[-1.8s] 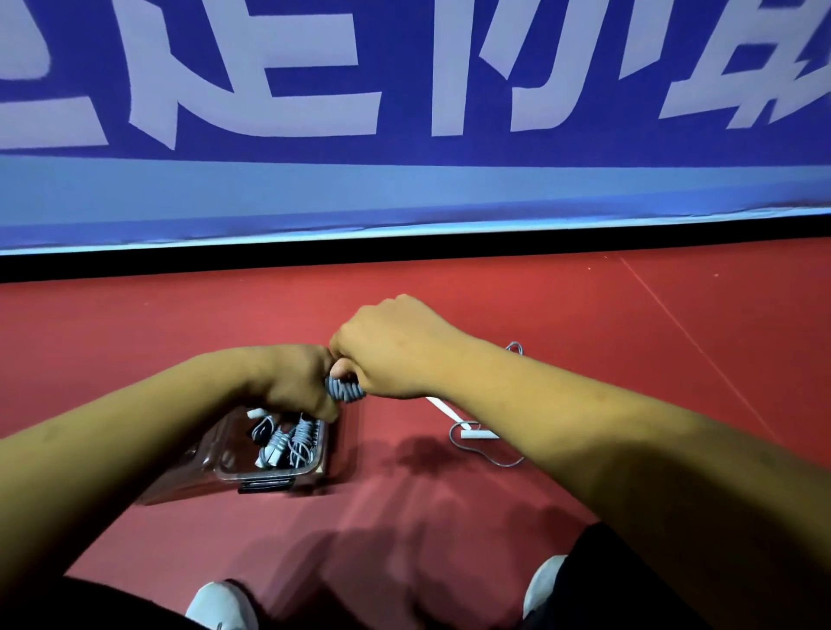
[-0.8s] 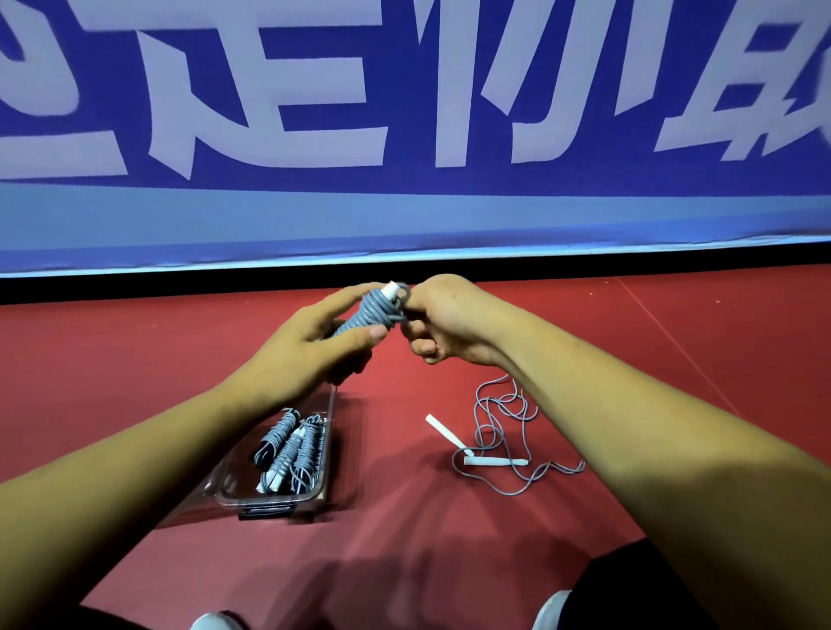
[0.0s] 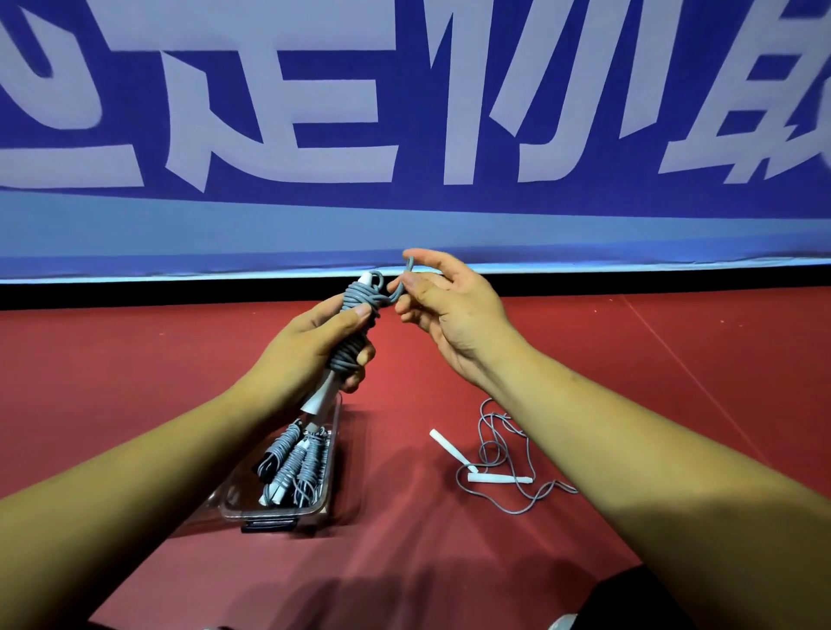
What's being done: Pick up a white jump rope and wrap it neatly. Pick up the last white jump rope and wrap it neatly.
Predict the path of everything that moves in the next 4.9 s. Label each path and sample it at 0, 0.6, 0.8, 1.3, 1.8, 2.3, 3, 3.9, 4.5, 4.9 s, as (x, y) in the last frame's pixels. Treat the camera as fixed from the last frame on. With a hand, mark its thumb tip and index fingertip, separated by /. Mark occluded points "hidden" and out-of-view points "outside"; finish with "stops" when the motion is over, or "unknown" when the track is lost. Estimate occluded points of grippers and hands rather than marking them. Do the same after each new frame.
white-handled jump rope with gray cord: (348, 333) (361, 324) (366, 331) (363, 342) (358, 337) (340, 347) (300, 382) (295, 464) stops
white-handled jump rope with gray cord: (496, 461) (496, 461) (496, 461) (496, 461) (496, 461) (496, 461) (496, 461) (496, 461) (484, 418) (471, 376)
left hand: (371, 310)/(385, 309) (387, 327)/(386, 291) (389, 338)/(395, 301) (389, 345)/(402, 326) (385, 316)/(402, 305) (364, 331)/(377, 317) (313, 356)/(318, 358) (376, 407)/(381, 406) (449, 457)/(456, 445) (421, 419)/(417, 421)
right hand: (405, 280)/(401, 262) (393, 303)/(395, 306) (402, 311)/(404, 310) (402, 318)/(400, 315) (390, 280)/(391, 291) (367, 301)/(377, 311) (313, 335)/(316, 350) (450, 435)/(453, 447) (505, 478)/(497, 474) (492, 423)/(490, 420)

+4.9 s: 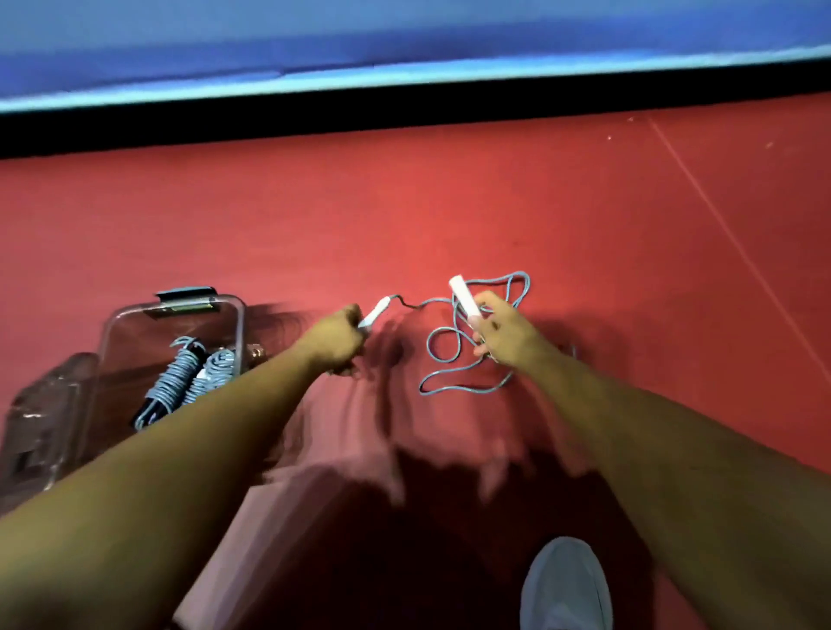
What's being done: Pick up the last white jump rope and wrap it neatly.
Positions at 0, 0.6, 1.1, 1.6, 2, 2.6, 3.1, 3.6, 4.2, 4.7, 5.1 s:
left hand: (367, 326)/(362, 330) outside unknown
right hand: (473, 321)/(471, 320) (286, 201)/(259, 186) outside/(25, 61) (45, 5)/(121, 202) (212, 296)/(256, 346) (241, 443)/(206, 485) (254, 358)/(282, 420) outside/(54, 315) (252, 399)/(259, 416) (266, 117)/(242, 228) unknown

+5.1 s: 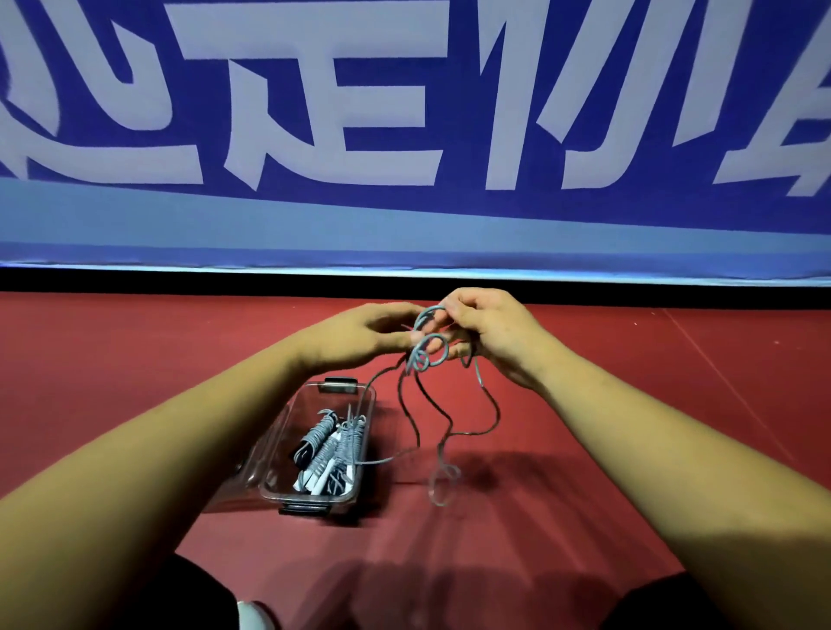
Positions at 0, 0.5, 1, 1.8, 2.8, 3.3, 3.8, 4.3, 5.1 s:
white-handled jump rope with gray cord: (419, 377) (412, 360) (412, 363) (422, 374) (432, 385) (442, 402) (411, 391) (406, 423) (417, 409)
left hand: (421, 347)/(433, 323) (400, 297)/(399, 316) (395, 292)/(394, 297) (418, 324)/(418, 309) (427, 321)/(421, 313) (450, 345)/(446, 344) (411, 303)/(410, 314) (426, 290)/(428, 299) (414, 422)/(400, 434)
right hand: (445, 303)/(437, 321) (433, 301)/(429, 320) (431, 323)/(442, 334) (441, 328)/(439, 334) (439, 320)/(437, 323) (451, 327)/(450, 346) (426, 326)/(417, 308) (423, 322)/(421, 332) (557, 248)/(562, 263)

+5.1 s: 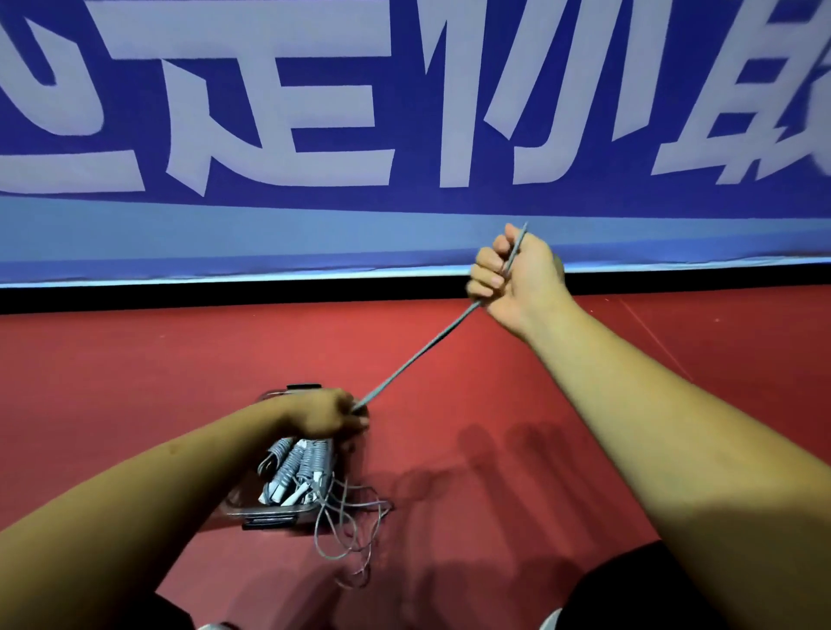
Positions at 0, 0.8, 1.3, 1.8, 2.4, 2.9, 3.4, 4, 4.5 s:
white-handled jump rope with gray cord: (370, 409) (378, 364) (358, 365) (417, 353) (402, 401) (422, 395) (398, 424) (395, 392) (397, 410)
left hand: (372, 422)/(357, 436) (344, 359)/(346, 367) (367, 321)/(366, 333) (313, 388)/(307, 397) (394, 337)/(392, 349) (338, 356)/(321, 377) (387, 311)/(360, 344) (314, 258)/(316, 274) (341, 366)/(333, 371)
right hand: (498, 242)/(500, 256) (427, 275)/(419, 287) (409, 341)/(402, 301) (484, 245)/(475, 257) (417, 312)/(406, 320) (495, 293)/(489, 300) (409, 336)/(403, 350) (473, 350)/(469, 354) (429, 306)/(427, 312)

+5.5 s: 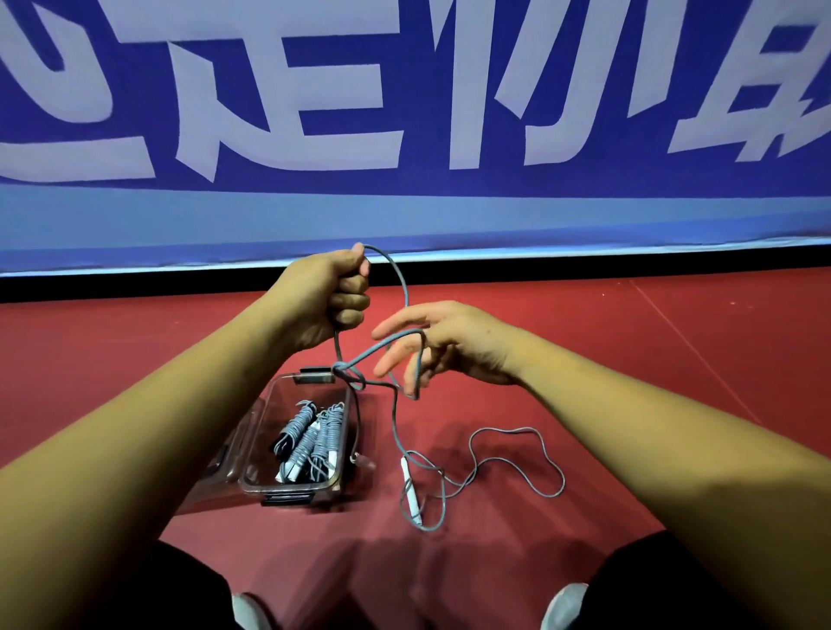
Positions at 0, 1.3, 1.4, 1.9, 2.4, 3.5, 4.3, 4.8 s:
white-handled jump rope with gray cord: (390, 387) (439, 407) (445, 402) (423, 382) (415, 385) (393, 401) (411, 381) (415, 389)
left hand: (364, 251)/(362, 270) (390, 356)/(428, 320) (421, 372)/(444, 352) (411, 308)/(412, 318) (353, 313)/(359, 316) (385, 293)/(377, 308) (414, 321)/(419, 287) (431, 353)/(421, 370)
right hand: (424, 356)/(379, 346) (438, 267)/(418, 280) (450, 261)/(430, 269) (444, 269)/(429, 328) (428, 303)/(429, 313) (413, 364)/(408, 360) (472, 259)/(474, 254) (491, 248)/(481, 243)

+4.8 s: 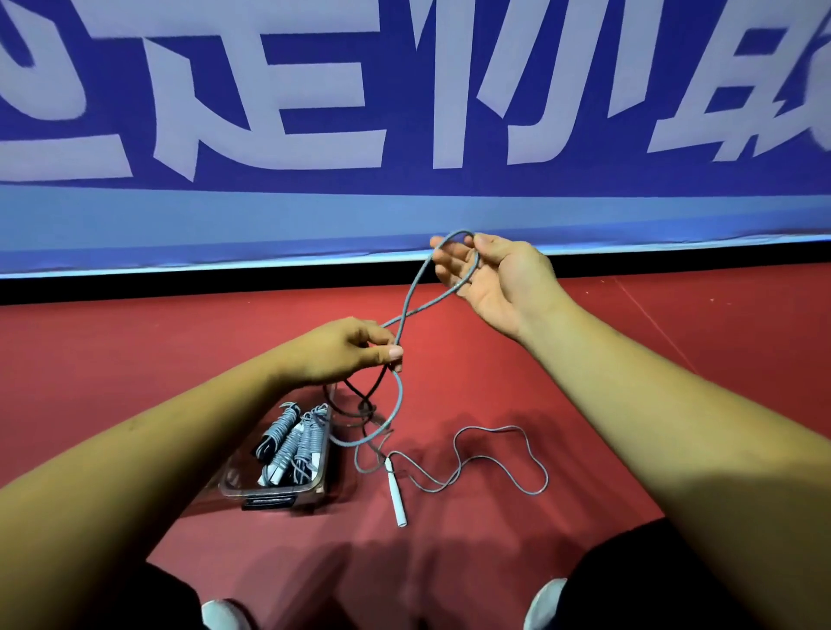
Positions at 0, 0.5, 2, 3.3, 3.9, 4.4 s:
white-handled jump rope with gray cord: (392, 390) (387, 404) (388, 395) (397, 436) (360, 365) (361, 371)
left hand: (408, 353)/(399, 370) (395, 338)/(369, 357) (345, 355)/(345, 353) (375, 416)/(378, 413) (370, 293)/(370, 319) (368, 337)/(363, 346)
right hand: (468, 247)/(458, 242) (390, 324)/(391, 332) (414, 307)/(419, 298) (443, 441)/(452, 447) (366, 328)/(371, 341) (377, 281)/(366, 287)

